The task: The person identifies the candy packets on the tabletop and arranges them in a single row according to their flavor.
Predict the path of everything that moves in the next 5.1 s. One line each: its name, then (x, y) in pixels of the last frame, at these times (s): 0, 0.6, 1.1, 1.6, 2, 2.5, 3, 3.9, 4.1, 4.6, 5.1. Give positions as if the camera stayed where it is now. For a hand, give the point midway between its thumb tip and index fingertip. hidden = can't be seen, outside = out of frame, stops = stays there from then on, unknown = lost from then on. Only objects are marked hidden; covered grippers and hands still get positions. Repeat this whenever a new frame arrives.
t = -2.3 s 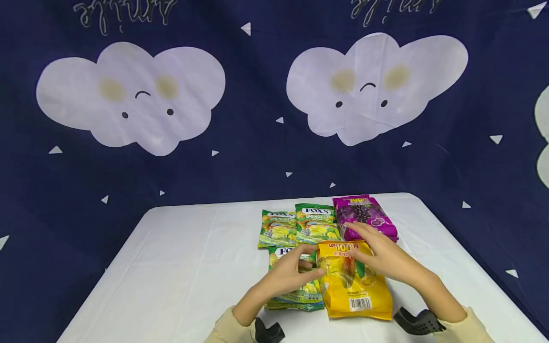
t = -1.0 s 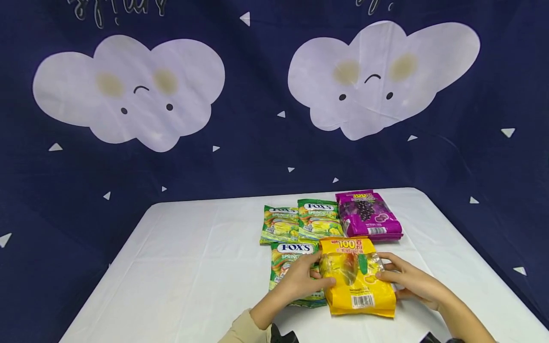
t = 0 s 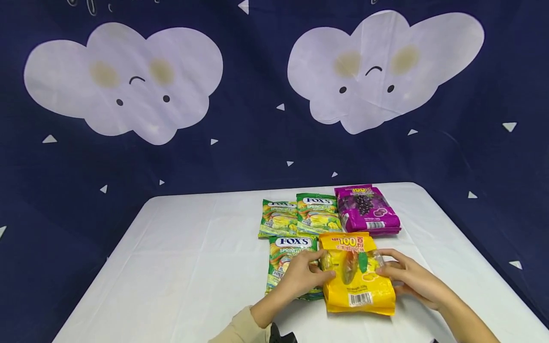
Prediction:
yellow mango gummy packet: (354, 272) (356, 272) (345, 270) (322, 269) (301, 269) (279, 261) (258, 253) (225, 245) (216, 243) (199, 240) (194, 241)
left hand: (332, 262) (333, 262) (320, 259) (298, 258) (278, 259) (255, 252) (235, 246) (204, 237) (195, 234) (175, 232) (170, 232)
right hand: (377, 262) (382, 263) (370, 259) (347, 258) (328, 257) (303, 250) (281, 242) (250, 235) (240, 234) (221, 234) (215, 234)

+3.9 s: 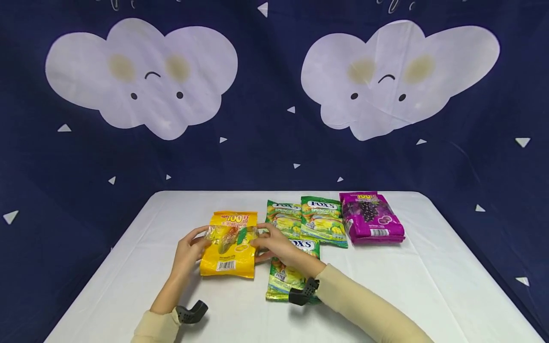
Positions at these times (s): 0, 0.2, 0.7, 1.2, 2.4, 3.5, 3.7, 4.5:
yellow mango gummy packet: (230, 243) (221, 241) (204, 237) (199, 237) stops
left hand: (209, 234) (200, 230) (180, 227) (175, 226) (175, 227) (265, 227) (272, 229) (311, 233)
right hand: (254, 234) (245, 233) (226, 231) (220, 231) (223, 234) (269, 236) (280, 237) (311, 239)

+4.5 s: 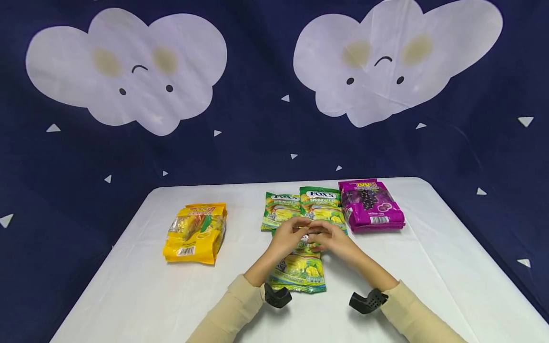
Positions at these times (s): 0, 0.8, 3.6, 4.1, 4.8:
purple grape gummy packet: (371, 204) (371, 204) (376, 212) (372, 214) (337, 224)
left hand: (310, 225) (332, 218) (356, 218) (350, 219) (314, 226)
right hand: (310, 231) (345, 214) (398, 214) (391, 216) (359, 223)

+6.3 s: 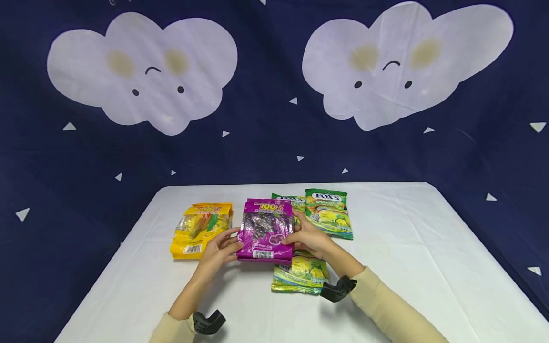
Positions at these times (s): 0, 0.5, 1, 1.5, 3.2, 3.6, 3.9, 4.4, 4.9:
purple grape gummy packet: (267, 230) (257, 229) (247, 229) (241, 227) (236, 226) stops
green Fox's candy packet: (292, 204) (292, 204) (292, 204) (292, 204) (292, 204) (292, 204) (292, 204) (288, 218) (291, 218)
left hand: (242, 236) (233, 237) (222, 237) (215, 235) (217, 225) (262, 211) (276, 208) (280, 215) (281, 213)
right hand: (287, 226) (278, 224) (267, 225) (260, 223) (281, 211) (293, 207) (298, 207) (305, 211) (308, 209)

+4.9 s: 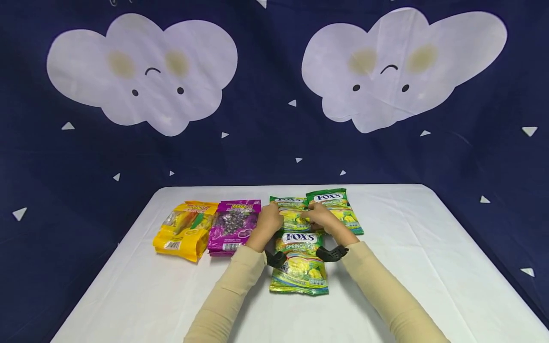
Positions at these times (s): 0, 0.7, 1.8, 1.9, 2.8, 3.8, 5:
green Fox's candy packet: (291, 214) (293, 212) (298, 213) (298, 214) (299, 217) (288, 228) (286, 231)
left hand: (279, 214) (280, 211) (281, 209) (281, 210) (281, 211) (270, 219) (267, 228)
right hand: (306, 210) (309, 207) (320, 213) (320, 215) (320, 213) (306, 226) (302, 225)

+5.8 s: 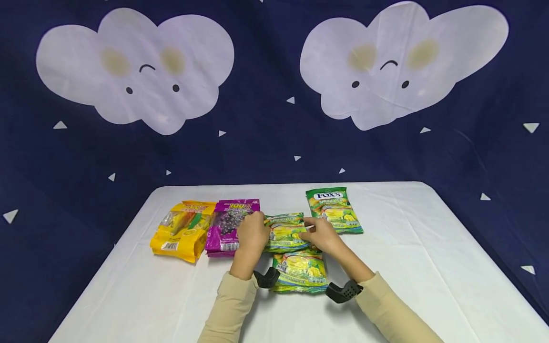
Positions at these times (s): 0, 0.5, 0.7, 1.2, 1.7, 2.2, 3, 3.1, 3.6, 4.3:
green Fox's candy packet: (299, 266) (299, 266) (299, 266) (298, 265) (299, 267) (305, 276) (319, 292) (322, 293) (336, 295) (352, 278)
left hand: (266, 226) (275, 247) (273, 261) (276, 264) (276, 265) (281, 271) (294, 286) (297, 287) (309, 287) (324, 269)
right hand: (302, 227) (312, 234) (318, 240) (322, 250) (320, 254) (325, 262) (340, 280) (343, 281) (357, 283) (374, 268)

